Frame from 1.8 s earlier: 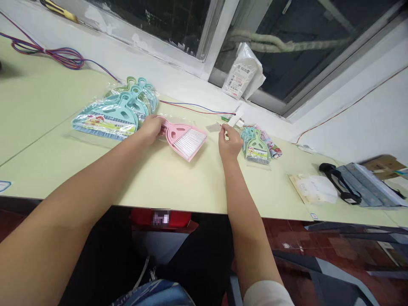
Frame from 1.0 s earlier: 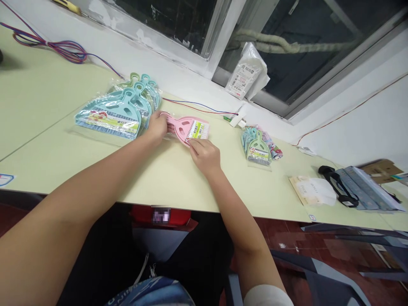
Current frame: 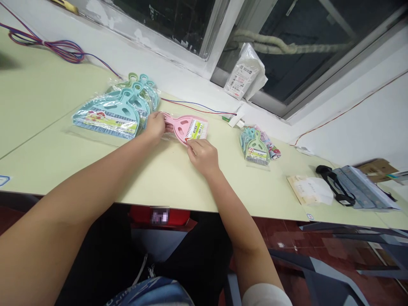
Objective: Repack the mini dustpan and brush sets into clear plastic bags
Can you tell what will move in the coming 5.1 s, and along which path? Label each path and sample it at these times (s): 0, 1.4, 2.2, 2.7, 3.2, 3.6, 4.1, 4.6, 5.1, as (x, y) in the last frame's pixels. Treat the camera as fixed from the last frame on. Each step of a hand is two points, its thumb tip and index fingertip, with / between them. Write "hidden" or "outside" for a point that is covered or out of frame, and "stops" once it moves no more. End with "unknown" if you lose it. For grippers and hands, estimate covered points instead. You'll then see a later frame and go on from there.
pink mini dustpan and brush set: (186, 128) (192, 137) (196, 137) (206, 135) (212, 136) (211, 136) stops
colorful paper label card: (196, 131) (199, 141) (202, 140) (212, 138) (217, 138) (216, 138) stops
clear plastic bag: (178, 124) (178, 124) (178, 124) (181, 131) stops
left hand: (166, 116)/(169, 116) (174, 119)/(177, 122) (178, 122)/(178, 124) (171, 125)/(171, 123) (172, 139)/(174, 133) (190, 149)/(186, 137) (191, 151)/(184, 140) (188, 149)/(184, 140) (187, 147)/(187, 146)
right hand: (191, 146)/(185, 144) (203, 137)/(202, 136) (212, 136)/(203, 132) (220, 137)/(213, 133) (226, 139)/(221, 135) stops

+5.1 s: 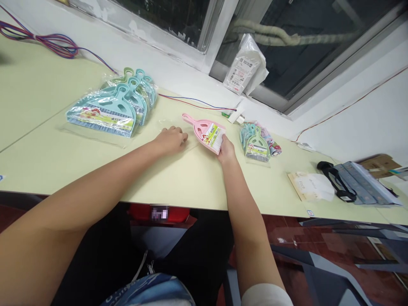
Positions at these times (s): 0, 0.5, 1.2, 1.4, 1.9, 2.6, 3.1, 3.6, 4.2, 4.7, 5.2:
clear plastic bag: (179, 129) (178, 128) (178, 127) (178, 127) (178, 126) (179, 116) (182, 117) (184, 115) (182, 114) (184, 116) (192, 121)
left hand: (186, 144)/(186, 143) (192, 148)/(190, 143) (191, 149)/(189, 143) (191, 149)/(186, 142) (192, 149)/(186, 136) (180, 130)/(180, 114) (184, 137)/(190, 118) (183, 135)/(189, 116) (184, 130)/(184, 111) (187, 135)/(192, 115) (192, 139)/(199, 121)

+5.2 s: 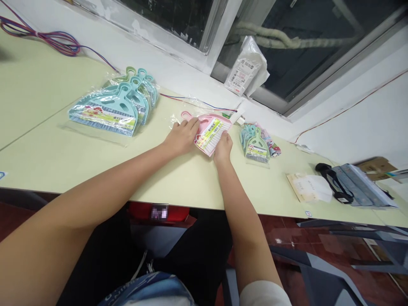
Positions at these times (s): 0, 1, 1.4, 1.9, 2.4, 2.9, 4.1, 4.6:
pink mini dustpan and brush set: (208, 132) (204, 133) (201, 135) (199, 136) (199, 135) (198, 136) (190, 127) (190, 128)
colorful paper label card: (210, 133) (208, 136) (205, 138) (203, 138) (204, 138) (204, 139) (197, 128) (197, 130)
clear plastic bag: (194, 122) (195, 130) (195, 133) (194, 134) (196, 134) (196, 135) (193, 129) (193, 130)
left hand: (193, 139)/(201, 121) (177, 115)/(179, 117) (177, 118)/(177, 124) stops
right hand: (225, 130)/(219, 131) (220, 131)/(214, 130) (216, 133)/(211, 132) (217, 132)/(211, 134) (216, 134)/(212, 134) (215, 133)/(214, 136) (215, 139)/(218, 137) (219, 141)/(221, 139)

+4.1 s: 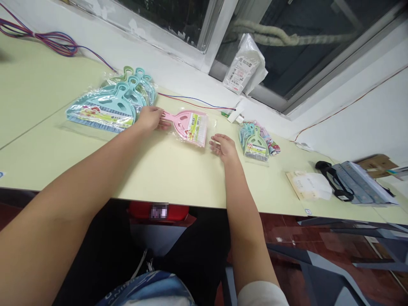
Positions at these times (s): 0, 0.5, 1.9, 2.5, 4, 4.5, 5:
pink mini dustpan and brush set: (187, 125) (188, 126) (188, 131) (193, 151) (258, 150) stops
colorful paper label card: (194, 127) (195, 128) (193, 132) (197, 155) (257, 158) stops
clear plastic bag: (190, 128) (190, 128) (190, 132) (193, 153) (257, 152) stops
colorful paper label card: (103, 116) (103, 116) (103, 116) (103, 116) (103, 116) (103, 116) (93, 115)
left hand: (166, 110)/(166, 113) (165, 112)/(167, 113) (168, 115)/(168, 115) (183, 130)/(183, 132) (188, 132)/(185, 134) (181, 124)/(184, 121) (123, 95)/(111, 87)
right hand: (214, 137)/(216, 136) (217, 140)/(219, 138) (226, 133)/(226, 132) (181, 141)/(185, 131) (259, 134)/(264, 134) (189, 137)/(190, 135) (185, 141)/(185, 136)

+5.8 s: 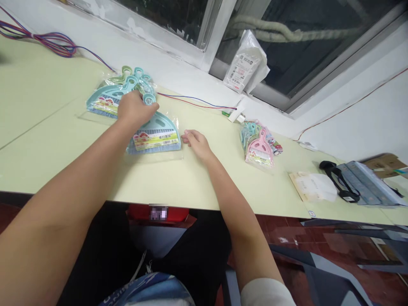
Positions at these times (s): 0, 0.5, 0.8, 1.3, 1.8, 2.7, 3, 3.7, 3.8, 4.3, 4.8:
light blue mini dustpan and brush set: (153, 133) (157, 151) (170, 152) (178, 147) (173, 128) (180, 129) (191, 131) (214, 126) stops
colorful paper label card: (155, 139) (156, 158) (174, 160) (182, 156) (184, 133) (193, 134) (204, 132) (222, 131) stops
clear plastic bag: (154, 138) (157, 154) (171, 155) (179, 151) (175, 131) (176, 131) (169, 128) (177, 137) (180, 139) (180, 148) (180, 147)
left hand: (153, 106)/(145, 107) (162, 123)/(157, 121) (169, 127)/(163, 128) (177, 124)/(172, 117) (153, 102)/(153, 100) (160, 98)/(159, 110) (163, 104)/(155, 115) (181, 137)/(176, 124) (184, 142)/(181, 130) (185, 144)/(178, 131) (188, 140)/(183, 127)
right hand: (185, 131)/(182, 135) (175, 144)/(178, 143) (187, 139)/(186, 138) (195, 132)/(195, 130) (190, 127)/(194, 140) (193, 131)/(194, 131) (204, 131)/(204, 131) (223, 131)/(224, 131) stops

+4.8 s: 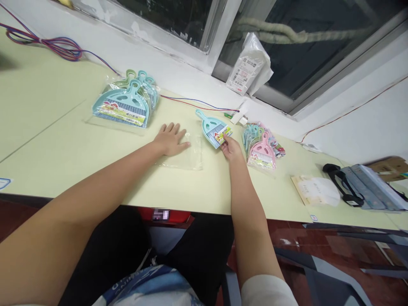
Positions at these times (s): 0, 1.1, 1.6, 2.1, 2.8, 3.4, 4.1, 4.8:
light blue mini dustpan and brush set: (214, 130) (208, 131) (193, 129) (184, 128) (181, 125) (181, 124) (186, 126) (188, 128)
colorful paper label card: (222, 134) (216, 133) (205, 132) (209, 134) (218, 135) (213, 143) (214, 147) (214, 147)
right hand: (223, 134)/(224, 134) (219, 135)/(219, 134) (205, 132)/(205, 132) (207, 134)/(206, 132) (218, 133)/(216, 135) (214, 138)/(219, 147) (221, 126)/(215, 134) (210, 126)/(210, 131)

